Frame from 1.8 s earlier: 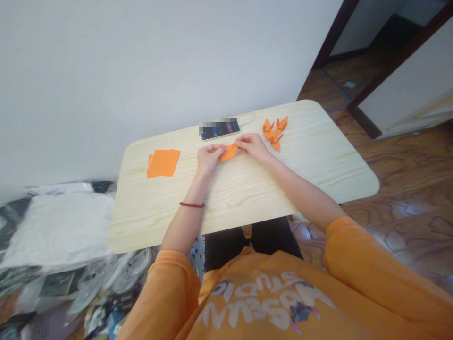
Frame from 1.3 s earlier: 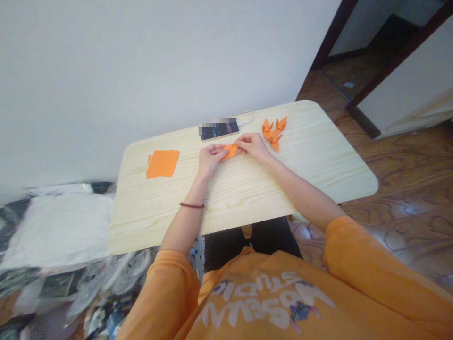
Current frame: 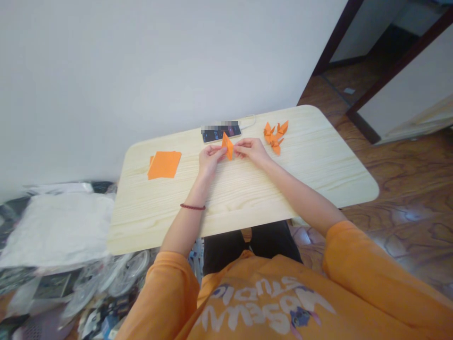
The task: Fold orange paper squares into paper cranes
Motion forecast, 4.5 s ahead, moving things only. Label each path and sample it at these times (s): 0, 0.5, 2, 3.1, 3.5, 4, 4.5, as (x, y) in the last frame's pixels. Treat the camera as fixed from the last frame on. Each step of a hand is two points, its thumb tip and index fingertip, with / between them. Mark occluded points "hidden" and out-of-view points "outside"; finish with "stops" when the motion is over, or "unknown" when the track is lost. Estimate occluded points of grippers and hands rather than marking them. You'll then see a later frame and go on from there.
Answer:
left hand: (228, 148)/(221, 149) (230, 148)/(230, 146) (231, 149)/(231, 148) (231, 148)/(225, 147) (232, 146)/(226, 144) stops

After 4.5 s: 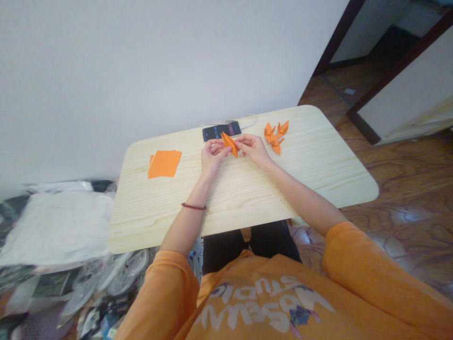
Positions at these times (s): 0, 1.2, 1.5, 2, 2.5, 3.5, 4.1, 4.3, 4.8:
left hand: (232, 148)/(224, 143) (232, 146)/(229, 147) (233, 145)/(230, 148) (230, 145)/(228, 148) (230, 144)/(229, 148) (230, 145)/(228, 149) (227, 142)/(226, 145) (226, 141)/(226, 144) (229, 144)/(227, 145)
right hand: (232, 143)/(235, 145) (231, 148)/(236, 147) (233, 148)/(236, 149) (235, 149)/(234, 152) (236, 148)/(236, 149) (234, 150)/(233, 156) (230, 148)/(232, 148) stops

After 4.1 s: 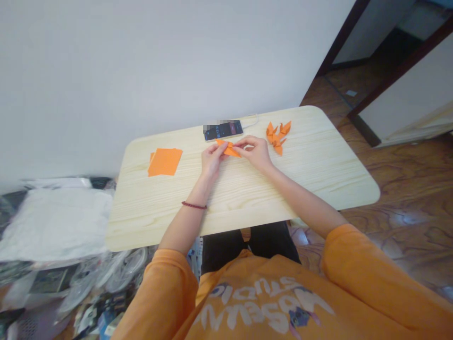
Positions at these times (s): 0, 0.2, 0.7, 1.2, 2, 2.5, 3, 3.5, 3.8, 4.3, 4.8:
partly folded orange paper crane: (229, 148) (228, 148) (230, 149) (230, 148) (236, 155) (233, 152) (232, 158) (230, 146) stops
left hand: (228, 141)/(228, 144) (227, 140)/(227, 144) (230, 143)/(228, 144) (232, 146)/(229, 144) (238, 156)/(221, 148) (234, 155)/(219, 148) (233, 161)/(222, 151) (232, 148)/(216, 149) (230, 147)/(215, 151) (229, 146)/(217, 146) (234, 147)/(224, 140)
right hand: (231, 147)/(234, 147) (230, 147)/(235, 146) (232, 150)/(236, 149) (232, 149)/(235, 150) (234, 149)/(235, 150) (233, 153)/(237, 153) (234, 154)/(240, 160) (231, 151)/(236, 153) (230, 149)/(234, 152) (235, 146)/(236, 147) (234, 144)/(233, 142)

